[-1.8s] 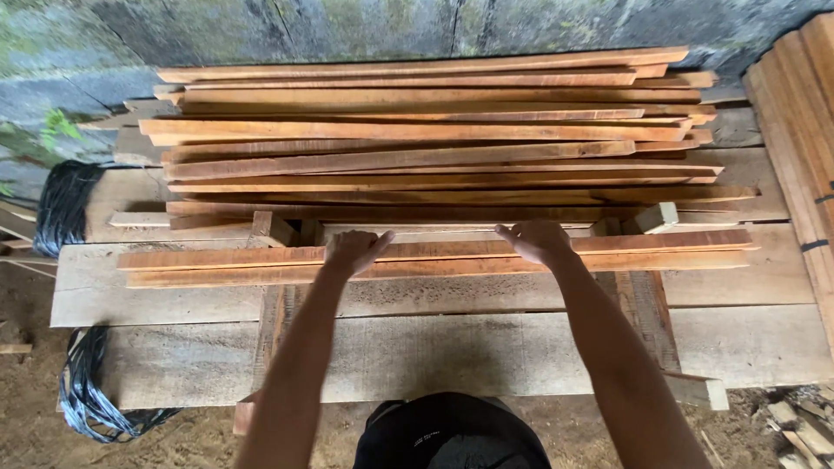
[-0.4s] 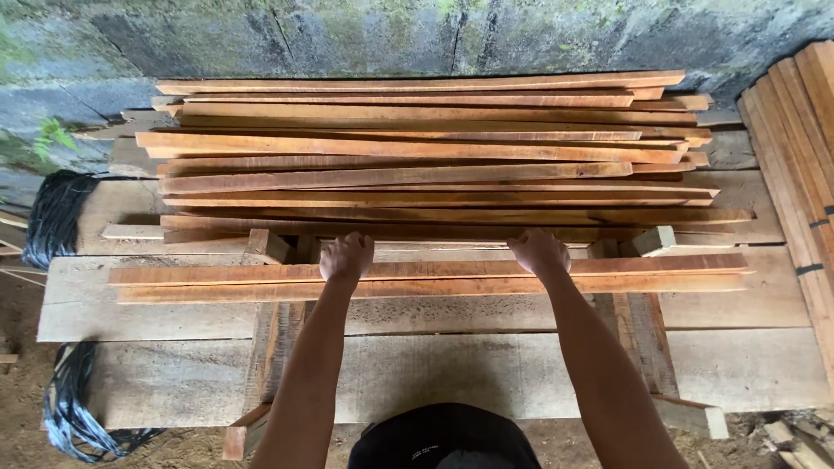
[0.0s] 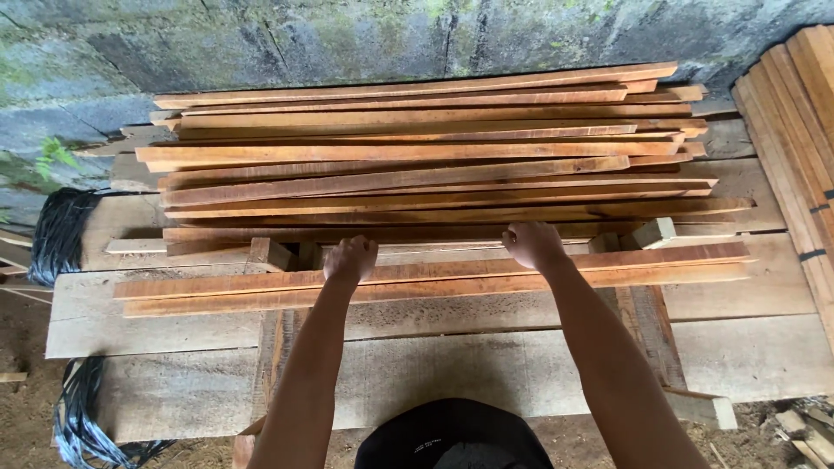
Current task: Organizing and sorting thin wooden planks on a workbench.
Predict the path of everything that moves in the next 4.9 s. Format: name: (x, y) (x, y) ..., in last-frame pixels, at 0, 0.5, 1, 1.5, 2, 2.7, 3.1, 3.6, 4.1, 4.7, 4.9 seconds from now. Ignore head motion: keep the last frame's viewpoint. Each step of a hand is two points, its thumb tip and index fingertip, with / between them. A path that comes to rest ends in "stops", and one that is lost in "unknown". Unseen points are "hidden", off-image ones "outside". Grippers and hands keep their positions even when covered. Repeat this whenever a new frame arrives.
orange wooden plank: (410, 151) (410, 151) (410, 143) (402, 164) (410, 178) (419, 221) (425, 255) (429, 292) (428, 308) (436, 302) (436, 303)
left hand: (373, 245)/(367, 252) (337, 184)/(336, 178) (334, 154)/(327, 133) (327, 175)/(323, 161) (311, 187)/(312, 161) (331, 233)/(306, 212) (332, 267)/(305, 238) (330, 302)/(315, 282) (349, 316)/(327, 299) (362, 314)/(344, 295) (362, 315)/(343, 292)
right hand: (506, 239)/(513, 244) (514, 189)/(520, 190) (519, 150)/(526, 124) (521, 166)/(531, 154) (543, 182)/(544, 157) (595, 219)/(593, 194) (583, 264)/(600, 231) (576, 288)/(586, 268) (565, 301)/(577, 289) (550, 306)/(557, 288) (549, 307)/(557, 290)

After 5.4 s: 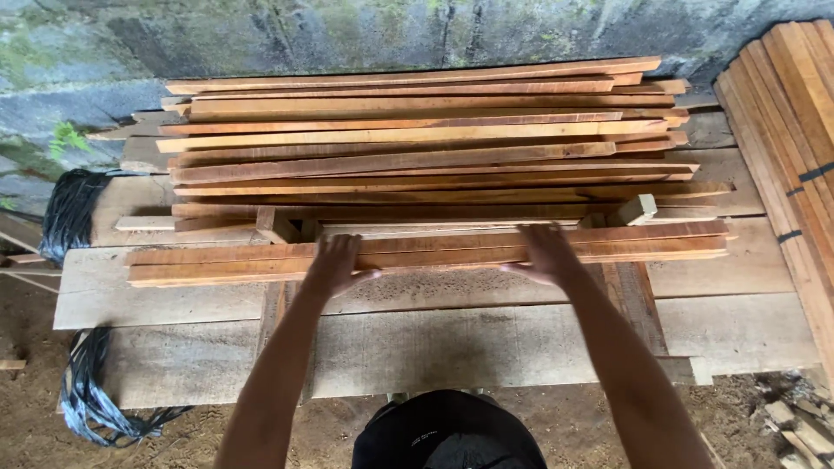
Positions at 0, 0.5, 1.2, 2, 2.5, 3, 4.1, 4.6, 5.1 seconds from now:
left hand: (377, 274)/(361, 235) (412, 279)/(395, 244) (373, 282)/(363, 240) (343, 279)/(327, 241) (378, 287)/(363, 248) (396, 285)/(381, 245) stops
right hand: (505, 268)/(516, 225) (475, 275)/(488, 240) (464, 277)/(479, 240) (425, 268)/(440, 237) (426, 275)/(440, 241) (431, 277)/(443, 241) (527, 270)/(543, 239) stops

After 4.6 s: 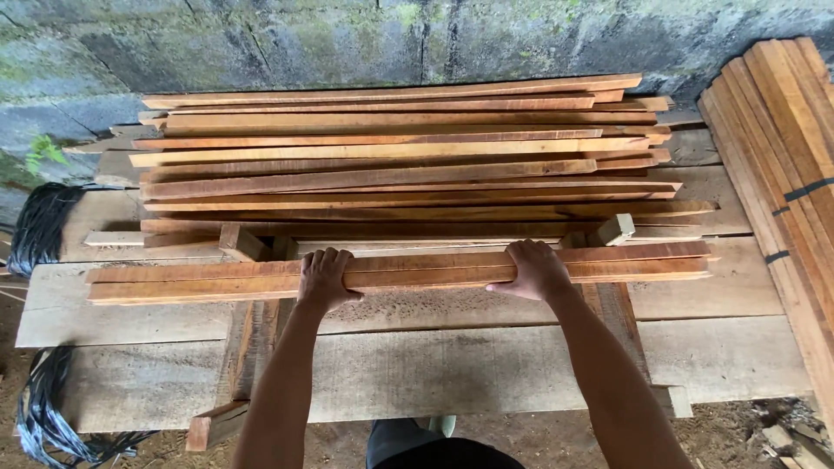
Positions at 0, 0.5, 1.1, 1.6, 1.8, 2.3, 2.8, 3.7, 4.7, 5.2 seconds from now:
orange wooden plank: (404, 279) (402, 279) (400, 274) (388, 269) stops
tan wooden plank with saw marks: (395, 94) (395, 94) (395, 94) (395, 94) (395, 94) (395, 94) (395, 94) (384, 103) (387, 145) (388, 175)
left hand: (359, 301)/(348, 262) (357, 301)/(347, 262) (362, 278)/(349, 261) (356, 250)/(338, 264) (356, 252)/(336, 264) (332, 220)/(329, 220) (309, 150)/(307, 148) (335, 100)/(316, 89) (302, 132)/(294, 121) (302, 195)/(283, 151)
right hand: (495, 291)/(510, 257) (493, 285)/(509, 258) (491, 258)/(512, 263) (498, 243)/(515, 259) (503, 247)/(514, 259) (497, 216)/(509, 220) (481, 137)/(488, 139) (442, 80)/(456, 72) (474, 142)/(480, 115) (491, 181)/(501, 153)

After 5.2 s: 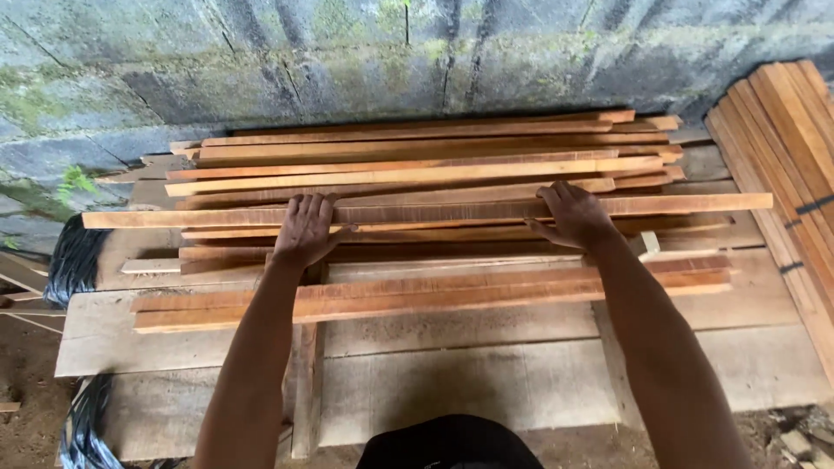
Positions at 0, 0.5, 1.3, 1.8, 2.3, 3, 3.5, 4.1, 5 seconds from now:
tan wooden plank with saw marks: (427, 212) (431, 280) (418, 327) (429, 329) (431, 318) stops
left hand: (350, 236)/(334, 196) (341, 286)/(329, 271) (360, 335)/(347, 324) (368, 348)/(359, 333) (375, 337)/(365, 318) (388, 311)/(370, 283) (376, 269)/(363, 274) (364, 263)/(355, 266) (337, 195)/(334, 198)
right hand: (533, 220)/(544, 195) (551, 276)/(563, 270) (522, 330)/(533, 309) (520, 333)/(526, 317) (508, 324)/(519, 288) (496, 308)/(502, 272) (489, 273)/(508, 284) (492, 262)/(508, 280) (501, 188)/(504, 185)

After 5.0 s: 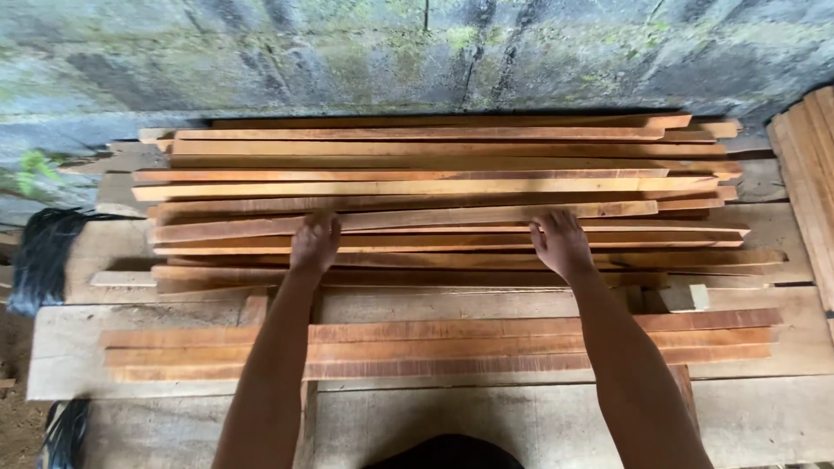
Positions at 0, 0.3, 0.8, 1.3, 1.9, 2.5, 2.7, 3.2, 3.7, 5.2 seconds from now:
pale yellow wooden plank: (426, 186) (426, 186) (426, 186) (426, 186) (428, 214) (435, 269) (446, 304) (448, 357) (439, 391) (445, 400)
left hand: (340, 225)/(336, 225) (335, 190)/(334, 185) (344, 195)/(339, 183) (355, 205)/(347, 187) (341, 219)/(342, 199) (328, 274)/(310, 256) (347, 318)/(309, 296) (343, 369)/(317, 343) (325, 383)/(318, 387) (347, 408)/(338, 394)
right hand: (530, 226)/(534, 222) (522, 186)/(528, 177) (530, 173)/(534, 164) (506, 202)/(517, 179) (523, 224)/(532, 201) (575, 291)/(582, 272) (578, 317)/(597, 299) (577, 373)/(601, 350) (569, 394)/(584, 395) (551, 417)/(555, 393)

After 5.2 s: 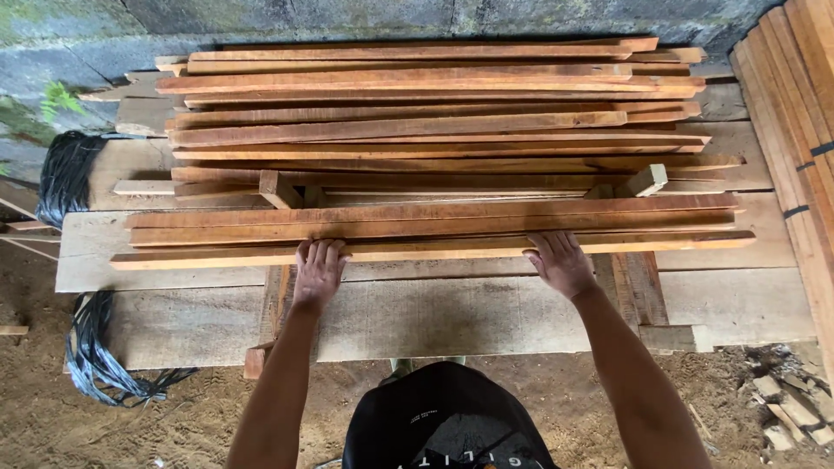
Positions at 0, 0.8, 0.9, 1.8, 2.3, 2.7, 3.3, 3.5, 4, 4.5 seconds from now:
left hand: (349, 256)/(340, 245) (369, 251)/(355, 208) (371, 246)/(357, 203) (359, 258)/(350, 234) (364, 258)/(349, 233) (388, 261)/(385, 199) (399, 248)/(385, 197) (402, 222)/(377, 212) (399, 199)/(371, 213) (405, 201)/(380, 217)
right hand: (525, 254)/(529, 235) (520, 247)/(530, 202) (519, 247)/(526, 199) (504, 245)/(514, 220) (507, 246)/(515, 219) (501, 254)/(500, 198) (483, 236)/(493, 194) (474, 227)/(490, 200) (473, 202)/(493, 216) (480, 191)/(495, 202)

